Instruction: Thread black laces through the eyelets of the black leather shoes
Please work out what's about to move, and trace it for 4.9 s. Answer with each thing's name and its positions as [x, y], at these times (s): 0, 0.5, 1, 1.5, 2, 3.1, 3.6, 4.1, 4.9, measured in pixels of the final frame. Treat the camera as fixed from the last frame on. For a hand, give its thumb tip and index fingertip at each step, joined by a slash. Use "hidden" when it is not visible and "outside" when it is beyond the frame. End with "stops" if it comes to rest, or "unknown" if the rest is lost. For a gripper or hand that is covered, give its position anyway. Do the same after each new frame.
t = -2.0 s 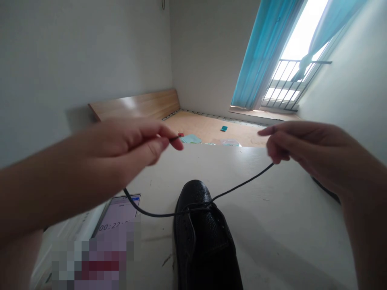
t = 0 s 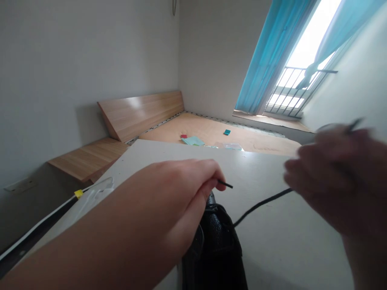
black leather shoe: [215, 250] [206, 241] [206, 243] [205, 245] [205, 246] [211, 246] [215, 247] [214, 247] [220, 266]
black shoelace: [242, 217] [195, 211] [195, 212] [196, 209] [195, 209] [214, 207] [229, 212] [229, 205] [230, 188]
left hand: [212, 181]/[218, 199] [184, 221]/[181, 239] [182, 228]/[180, 240] [188, 224]/[189, 232] [188, 222]/[187, 233] [188, 219]/[188, 226] [209, 245]/[205, 205] [215, 248]/[203, 204] [225, 204]/[230, 206]
right hand: [286, 146]/[262, 179] [207, 221]/[199, 227] [205, 224]/[196, 224] [203, 219]/[202, 226] [205, 218]/[206, 225] [210, 186]/[213, 198] [253, 187]/[248, 193] unknown

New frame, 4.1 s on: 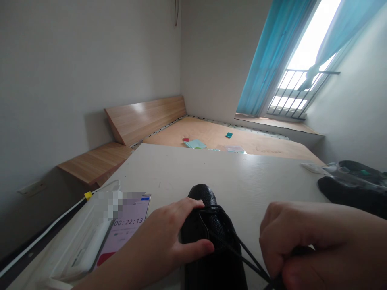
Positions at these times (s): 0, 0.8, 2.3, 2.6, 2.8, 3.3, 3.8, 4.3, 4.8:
black leather shoe: [215, 246] [217, 258] [211, 244] [211, 244] [211, 244] [225, 256] [226, 259] [226, 250] [213, 243]
black shoelace: [228, 206] [227, 189] [217, 186] [218, 212] [218, 212] [235, 222] [231, 222] [241, 231] [208, 214]
left hand: [215, 246]/[205, 206] [223, 204]/[228, 206] [212, 158]/[211, 175] [178, 125]/[172, 142] [156, 107]/[152, 127] [230, 234]/[216, 245] [224, 239]/[224, 248] [229, 210]/[224, 221] [181, 223]/[178, 241]

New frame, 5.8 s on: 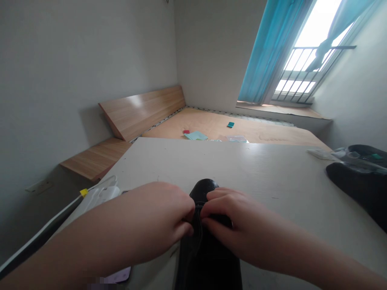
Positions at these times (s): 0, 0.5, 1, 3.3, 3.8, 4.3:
black leather shoe: [206, 246] [212, 246] [214, 248] [213, 261] [214, 263] [214, 264]
black shoelace: [198, 209] [227, 199] [240, 190] hidden [268, 214] [246, 170]
left hand: [188, 223]/[180, 237] [206, 214]/[209, 222] [235, 189]/[229, 207] [238, 257]/[229, 216] [232, 243]/[233, 214] [250, 219]/[243, 212]
right hand: [209, 221]/[205, 236] [248, 165]/[257, 188] [245, 155]/[255, 180] unknown

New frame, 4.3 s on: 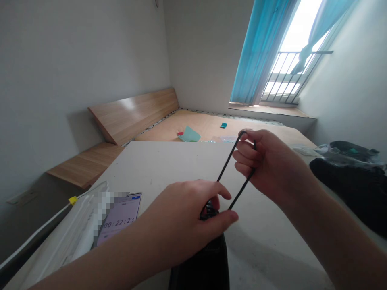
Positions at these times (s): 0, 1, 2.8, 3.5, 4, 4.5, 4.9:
black leather shoe: [203, 259] [199, 245] stops
black shoelace: [230, 169] [203, 206] [201, 213] [206, 214] [203, 217] [209, 213] [209, 208]
left hand: [234, 214]/[229, 208] [210, 168]/[208, 187] unknown
right hand: [240, 133]/[253, 144] [216, 248]/[219, 257] [223, 225]/[229, 227] [220, 219]/[227, 232] [236, 218]/[251, 236] [220, 197]/[212, 215] [214, 214]/[213, 219]

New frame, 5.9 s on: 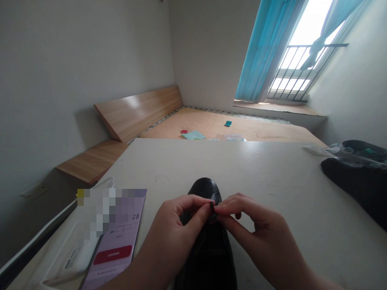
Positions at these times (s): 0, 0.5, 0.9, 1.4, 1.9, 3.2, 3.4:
black shoelace: [213, 209] [217, 207] [208, 207] [218, 210] [223, 211] [220, 216] [217, 218]
left hand: [214, 204]/[216, 208] [216, 216]/[220, 208] [215, 207]/[220, 211] [214, 215]/[223, 209] [208, 220]/[220, 218] [205, 223]/[201, 231] [204, 215]/[196, 231]
right hand: [219, 214]/[215, 216] [218, 209]/[221, 211] [224, 220]/[216, 222] [215, 214]/[215, 216] [222, 203]/[214, 215] [228, 207]/[230, 219] [225, 207]/[239, 225]

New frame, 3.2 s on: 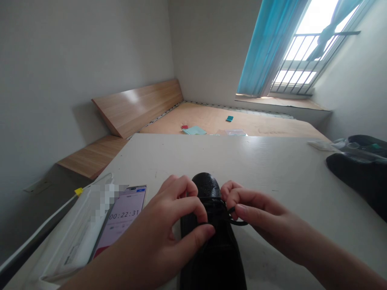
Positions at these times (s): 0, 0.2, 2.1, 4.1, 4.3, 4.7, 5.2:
black leather shoe: [213, 243] [213, 243] [260, 220] [359, 182] stops
black leather shoe: [361, 182] [361, 182] [361, 182] hidden hidden hidden [230, 264]
black shoelace: [223, 213] [219, 215] [349, 153] stops
black shoelace: hidden hidden outside hidden hidden [221, 183] [221, 183]
left hand: [206, 222]/[202, 230] [205, 214]/[198, 231] [212, 244]/[206, 255] outside unknown
right hand: [231, 206]/[234, 219] [229, 206]/[243, 225] [270, 252]/[287, 266] unknown

